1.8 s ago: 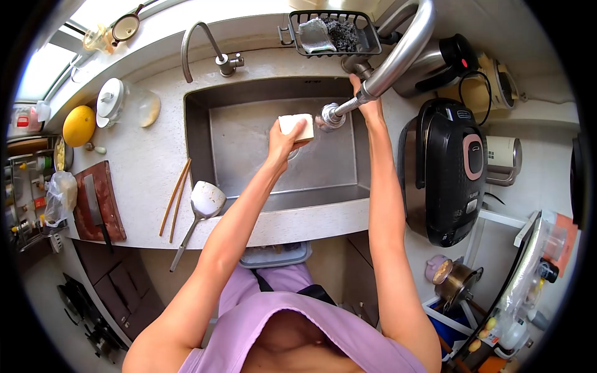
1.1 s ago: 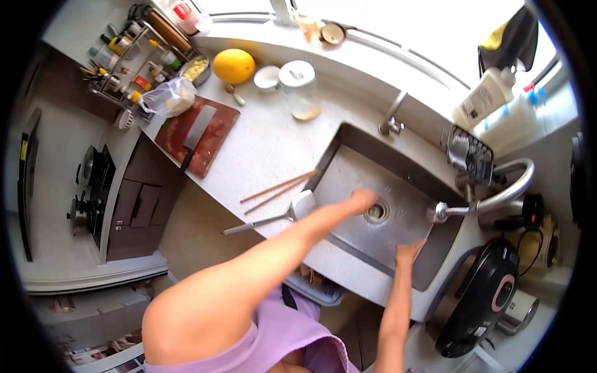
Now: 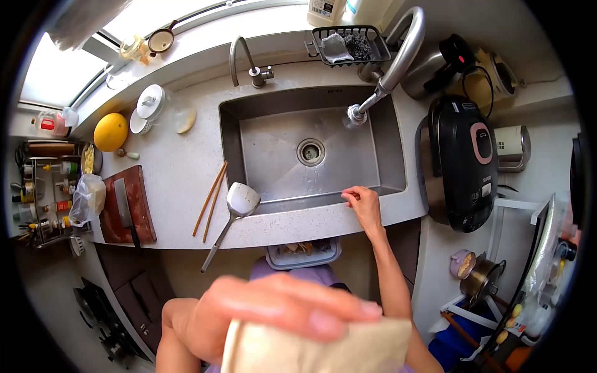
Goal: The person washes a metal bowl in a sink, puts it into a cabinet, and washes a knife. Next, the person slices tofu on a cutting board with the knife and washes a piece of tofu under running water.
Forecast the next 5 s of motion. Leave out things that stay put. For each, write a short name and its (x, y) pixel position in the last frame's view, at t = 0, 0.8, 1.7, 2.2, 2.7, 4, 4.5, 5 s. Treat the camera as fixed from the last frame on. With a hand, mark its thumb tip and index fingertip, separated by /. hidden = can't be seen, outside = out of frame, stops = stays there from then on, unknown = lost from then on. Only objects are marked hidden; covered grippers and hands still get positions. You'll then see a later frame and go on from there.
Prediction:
white tofu block: (317, 349) hidden (114, 241) (117, 231) (124, 230) (130, 225) stops
black-handled cleaver: (124, 208) (124, 208) (124, 208) (122, 208) (126, 226) (117, 234) (116, 232) (117, 228)
left hand: (316, 371)/(316, 311) (304, 177)/(303, 168) (113, 239)/(110, 237) (119, 233)/(112, 227) (129, 231)/(117, 225) (129, 229)/(123, 220) stops
right hand: (345, 194)/(347, 193) (353, 184)/(352, 171) (141, 245)/(138, 229) (128, 226)/(133, 226) (136, 248)/(144, 247) (128, 256)/(138, 259) (127, 252)/(137, 256) (127, 248)/(137, 252)

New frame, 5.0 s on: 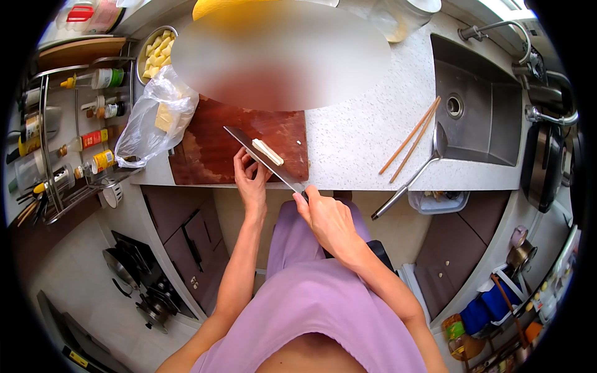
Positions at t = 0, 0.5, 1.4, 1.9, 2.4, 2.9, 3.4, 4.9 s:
white tofu block: (264, 155) (265, 155) (262, 156) (263, 160) (256, 168) stops
black-handled cleaver: (270, 164) (279, 170) (276, 156) (298, 149) (287, 152) (282, 164) (269, 188) (266, 162)
thin tofu slices: hidden hidden (269, 149) (283, 140) (277, 144) (281, 139) stops
left hand: (263, 160)/(249, 146) (261, 158)/(250, 148) (264, 155)/(252, 147) (257, 159)/(248, 148) (256, 164)/(242, 152) (260, 165)/(244, 154) (256, 167)/(241, 159) (269, 173)/(238, 154)
right hand: (295, 199)/(314, 205) (301, 207)/(319, 212) (294, 188)/(311, 194) (310, 171)/(315, 181) (323, 184)/(327, 194) (317, 193)/(327, 200) (300, 211)/(319, 212) (310, 187)/(321, 197)

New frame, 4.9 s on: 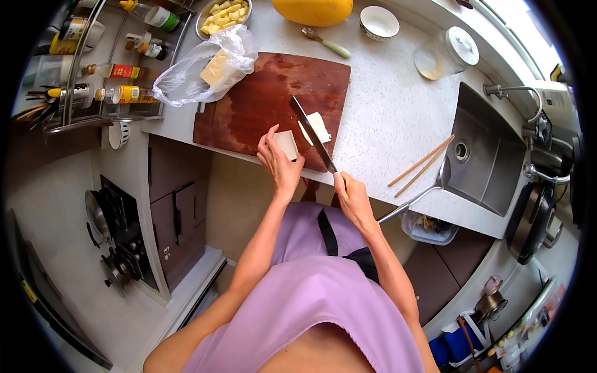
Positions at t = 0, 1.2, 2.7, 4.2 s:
black-handled cleaver: (313, 135) (292, 150) (295, 157) (299, 152)
left hand: (296, 155)/(275, 127) (283, 152)/(271, 134) (289, 156)/(277, 135) (288, 151)/(275, 131)
right hand: (335, 174)/(340, 188) (313, 182)/(325, 191) (313, 194)/(322, 207) (323, 188)/(336, 198)

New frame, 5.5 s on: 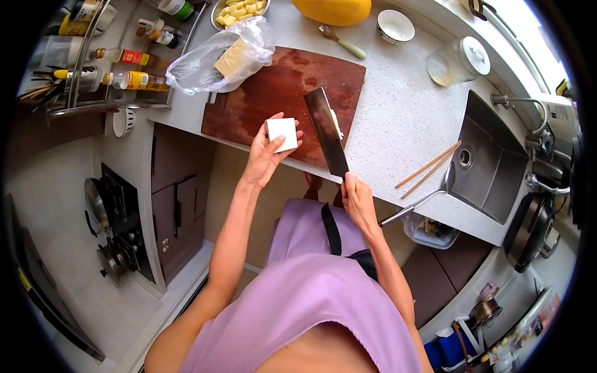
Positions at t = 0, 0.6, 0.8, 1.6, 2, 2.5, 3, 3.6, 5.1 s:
white tofu block: (282, 134) (293, 142) (300, 138) (293, 144) (293, 145) (293, 144) (293, 141) (293, 141) (274, 134)
black-handled cleaver: (327, 134) (306, 140) (310, 138) (303, 157) (304, 161) (303, 154) (302, 147) (307, 148) (322, 130)
left hand: (284, 133)/(284, 114) (293, 140)/(282, 127) (298, 145)/(283, 128) (292, 137)/(286, 127) (290, 138)/(282, 128) (292, 137)/(286, 128) (292, 135)/(287, 127) (291, 135)/(285, 125) (271, 129)/(262, 116)
right hand: (347, 173)/(346, 197) (327, 177)/(332, 193) (330, 175)/(336, 193) (323, 198)/(337, 209) (319, 202)/(333, 214) (319, 195)/(332, 207) (317, 185)/(328, 197) (325, 184)/(333, 197) (340, 171)/(354, 181)

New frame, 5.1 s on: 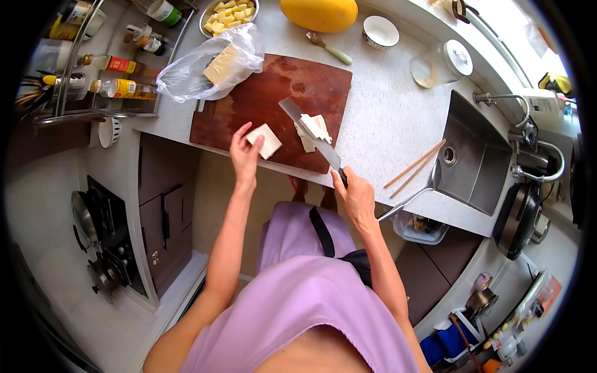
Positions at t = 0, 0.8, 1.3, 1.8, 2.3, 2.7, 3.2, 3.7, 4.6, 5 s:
white tofu block: (264, 141) (246, 131) stops
black-handled cleaver: (312, 135) (322, 162) (328, 167) (349, 202) (397, 206) (430, 244) (448, 283) (444, 241) (308, 148) (304, 141)
thin tofu slices: (314, 131) (315, 134) (321, 135) (314, 137) (307, 138) (338, 124) (430, 226) (422, 222) stops
left hand: (262, 136)/(251, 123) (314, 147)/(321, 133) (316, 147)/(321, 136) (307, 136)/(330, 130) (298, 141)/(309, 135) (346, 155)/(344, 139) (429, 243)/(435, 227) (370, 212)/(367, 208) (282, 146)/(271, 118) (303, 145)/(291, 111)
right hand: (331, 174)/(346, 183) (345, 189)/(365, 187) (349, 194)/(367, 194) (365, 237)/(382, 241) (393, 246)/(402, 251) (412, 271)/(408, 276) (429, 301)/(421, 301) (435, 271)/(423, 271) (314, 181)/(314, 188) (308, 178)/(304, 189)

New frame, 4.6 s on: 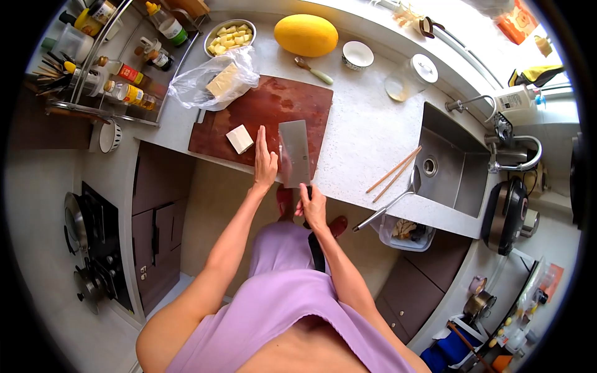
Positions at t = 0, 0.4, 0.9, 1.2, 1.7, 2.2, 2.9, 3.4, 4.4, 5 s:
black-handled cleaver: (295, 156) (291, 148) (472, 189) (483, 191) (491, 159) (481, 165) (472, 168) (480, 170) (472, 177) (465, 179)
left hand: (272, 153)/(264, 127) (290, 149)/(280, 120) (462, 211)/(474, 202) (439, 164)/(434, 155) (473, 162)/(471, 161) (473, 158)/(472, 160) (469, 167)/(473, 157) (460, 158)/(459, 154) (471, 164)/(466, 161) (444, 180)/(449, 164)
right hand: (301, 185)/(301, 193) (295, 180)/(292, 192) (469, 213)/(460, 219) (484, 207)/(482, 211) (499, 160)/(498, 157) (485, 171)/(485, 172) (478, 180)/(481, 178) (494, 173)/(493, 173) (477, 199)/(478, 202) (466, 202)/(467, 204)

